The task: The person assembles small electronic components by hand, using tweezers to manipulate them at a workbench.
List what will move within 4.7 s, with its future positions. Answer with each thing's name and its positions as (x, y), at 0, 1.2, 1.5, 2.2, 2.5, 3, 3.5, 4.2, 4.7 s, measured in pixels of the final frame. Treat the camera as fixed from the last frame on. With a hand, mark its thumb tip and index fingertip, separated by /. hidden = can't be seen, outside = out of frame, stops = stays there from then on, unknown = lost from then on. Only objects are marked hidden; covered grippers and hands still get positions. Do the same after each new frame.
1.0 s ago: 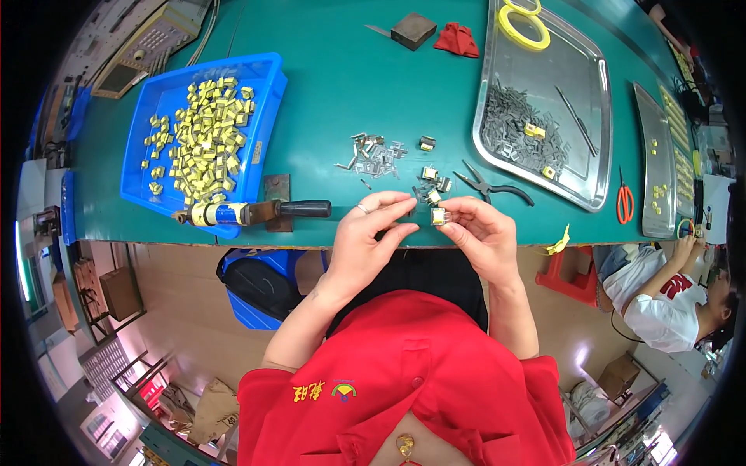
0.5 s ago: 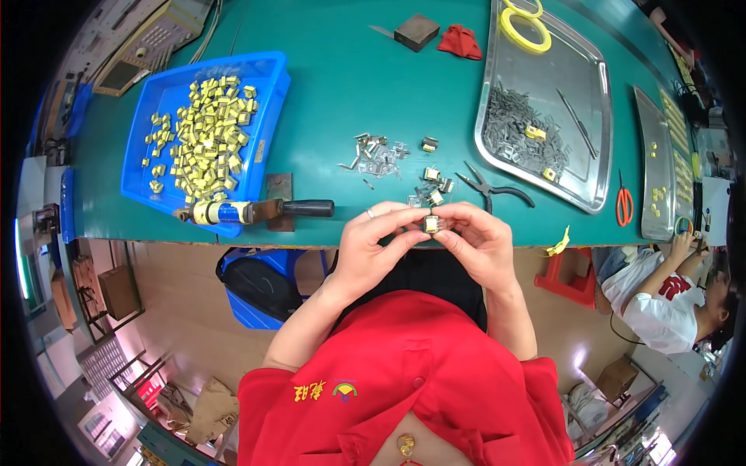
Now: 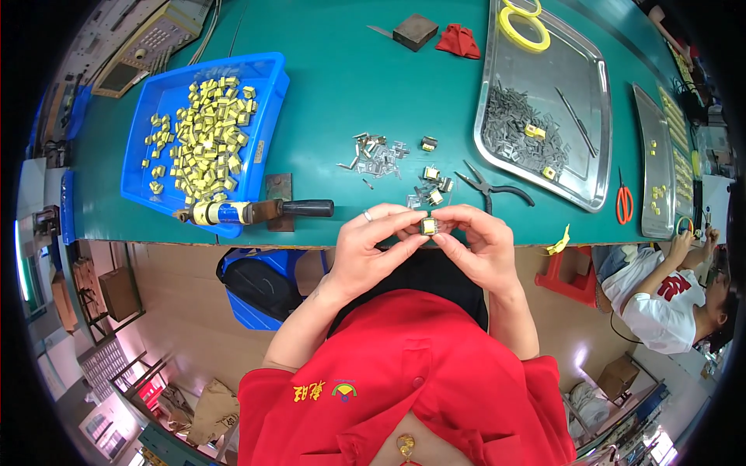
small yellow-taped transformer: (428, 226) (422, 225) (434, 227) (422, 223) (424, 231) (424, 235) (438, 240) (427, 257) (429, 256)
left hand: (417, 239)/(424, 215) (412, 239)/(417, 212) (417, 243)/(424, 212) (412, 234)/(417, 208) (414, 241)/(420, 216) (413, 244)/(420, 222) (429, 252)/(436, 231) (420, 267)/(428, 242) (418, 262)/(426, 238)
right hand: (436, 238)/(434, 212) (430, 240)/(428, 210) (438, 239)/(436, 221) (431, 242)/(427, 218) (436, 249)/(429, 225) (434, 247)/(428, 229) (445, 253)/(443, 231) (437, 270)/(441, 248) (434, 274)/(441, 251)

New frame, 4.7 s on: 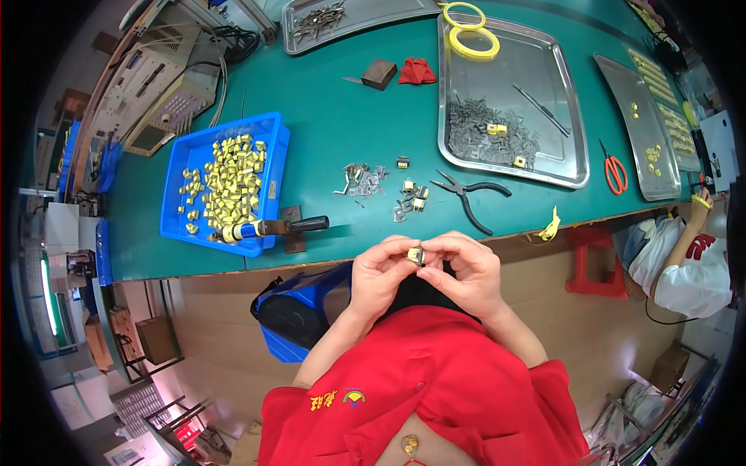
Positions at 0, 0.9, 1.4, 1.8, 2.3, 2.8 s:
small yellow-taped transformer: (416, 255) (448, 259) (442, 257) (429, 266) (398, 271) (389, 271)
left hand: (410, 264)/(412, 241) (436, 274)/(435, 245) (436, 273)/(435, 245) (424, 280)/(425, 255) (397, 286)/(393, 261) (387, 283)/(384, 258)
right hand: (422, 270)/(423, 247) (455, 263)/(446, 247) (450, 263)/(444, 245) (438, 273)/(432, 253) (424, 240)/(415, 225) (430, 218)/(429, 182)

